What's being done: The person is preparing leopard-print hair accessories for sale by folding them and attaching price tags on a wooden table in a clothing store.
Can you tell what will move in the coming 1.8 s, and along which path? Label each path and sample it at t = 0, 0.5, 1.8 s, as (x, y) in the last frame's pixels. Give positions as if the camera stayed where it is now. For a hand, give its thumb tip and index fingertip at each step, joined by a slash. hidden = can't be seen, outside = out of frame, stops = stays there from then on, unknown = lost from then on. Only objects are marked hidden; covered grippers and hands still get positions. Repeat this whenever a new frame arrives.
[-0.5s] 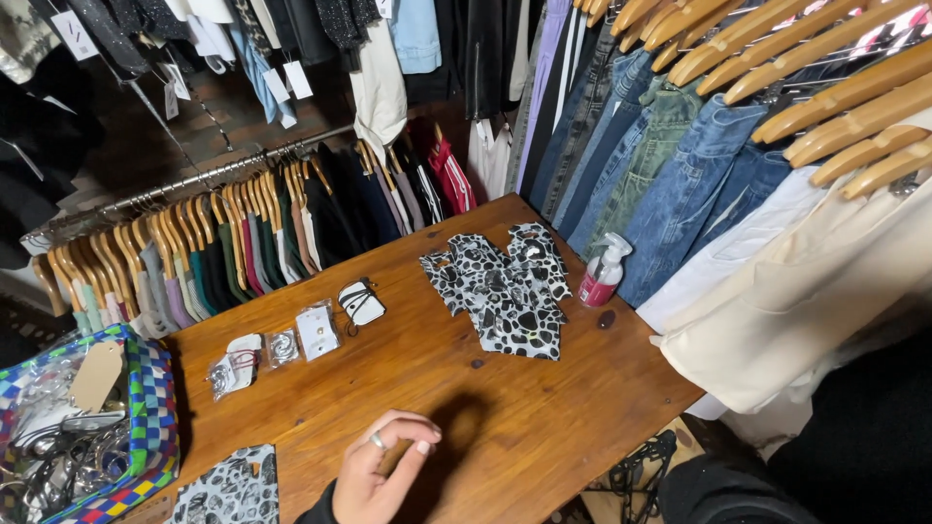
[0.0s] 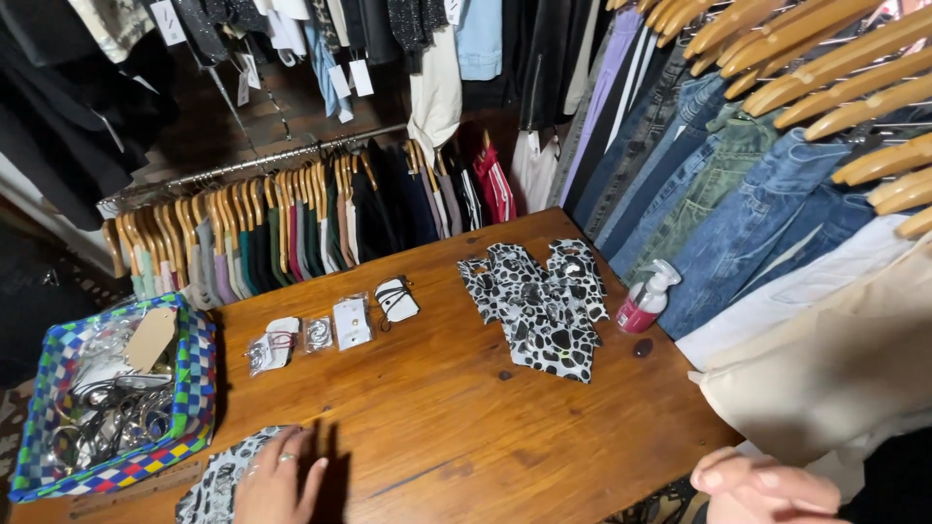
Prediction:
black-and-white leopard-print plastic bag: (233, 477) (263, 475) (478, 455)
left hand: (326, 461)/(310, 430) (267, 481)/(231, 444) (469, 439)/(461, 398)
right hand: outside/(772, 496) (698, 481)/(690, 479) (486, 417)/(481, 401)

